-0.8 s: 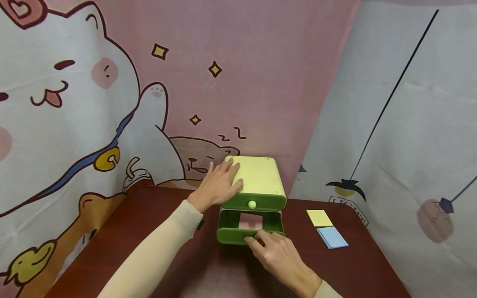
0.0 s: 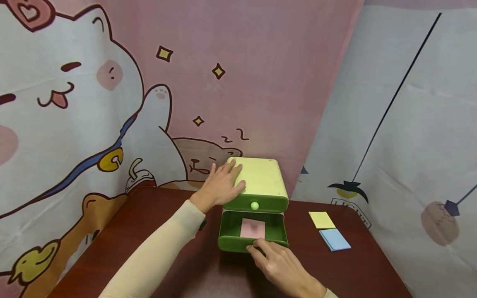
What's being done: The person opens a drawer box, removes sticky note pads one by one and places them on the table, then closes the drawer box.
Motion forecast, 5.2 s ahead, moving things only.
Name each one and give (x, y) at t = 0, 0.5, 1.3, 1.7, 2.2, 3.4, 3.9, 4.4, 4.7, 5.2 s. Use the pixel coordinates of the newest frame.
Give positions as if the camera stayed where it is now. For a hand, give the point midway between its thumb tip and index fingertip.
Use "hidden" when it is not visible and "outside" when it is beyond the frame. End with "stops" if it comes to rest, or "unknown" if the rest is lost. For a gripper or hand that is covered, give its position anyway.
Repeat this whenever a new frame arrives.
right hand: (255, 252) (255, 255) (256, 263) (257, 268) (254, 282) (255, 280) (256, 277) (256, 273) (256, 270) (257, 261)

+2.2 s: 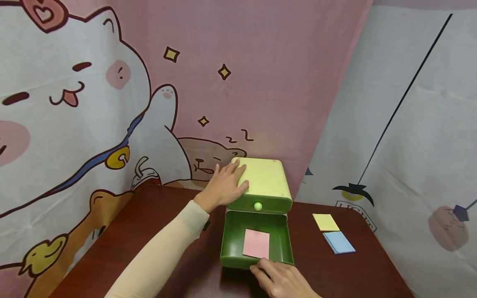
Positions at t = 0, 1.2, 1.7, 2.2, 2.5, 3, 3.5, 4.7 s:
right hand: (256, 281) (257, 280) (258, 277) (258, 273) (259, 270) (259, 261) (263, 251) (258, 247)

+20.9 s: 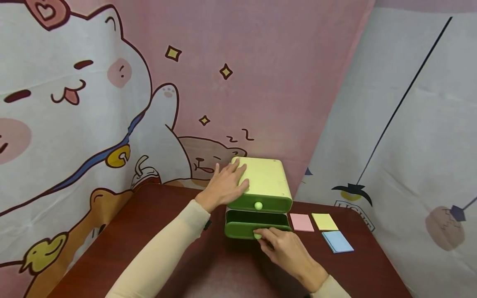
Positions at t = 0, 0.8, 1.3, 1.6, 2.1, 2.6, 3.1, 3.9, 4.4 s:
right hand: (262, 239) (260, 228) (260, 226) (260, 225) (258, 230) (260, 238) stops

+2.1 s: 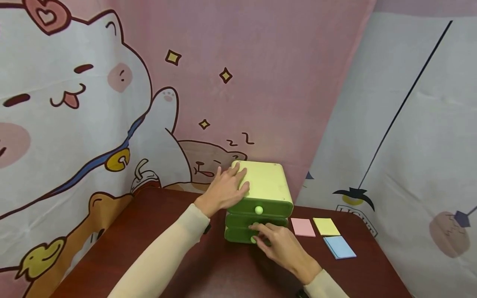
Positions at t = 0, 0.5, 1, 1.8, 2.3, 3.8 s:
right hand: (258, 235) (260, 242) (260, 242) (257, 244) stops

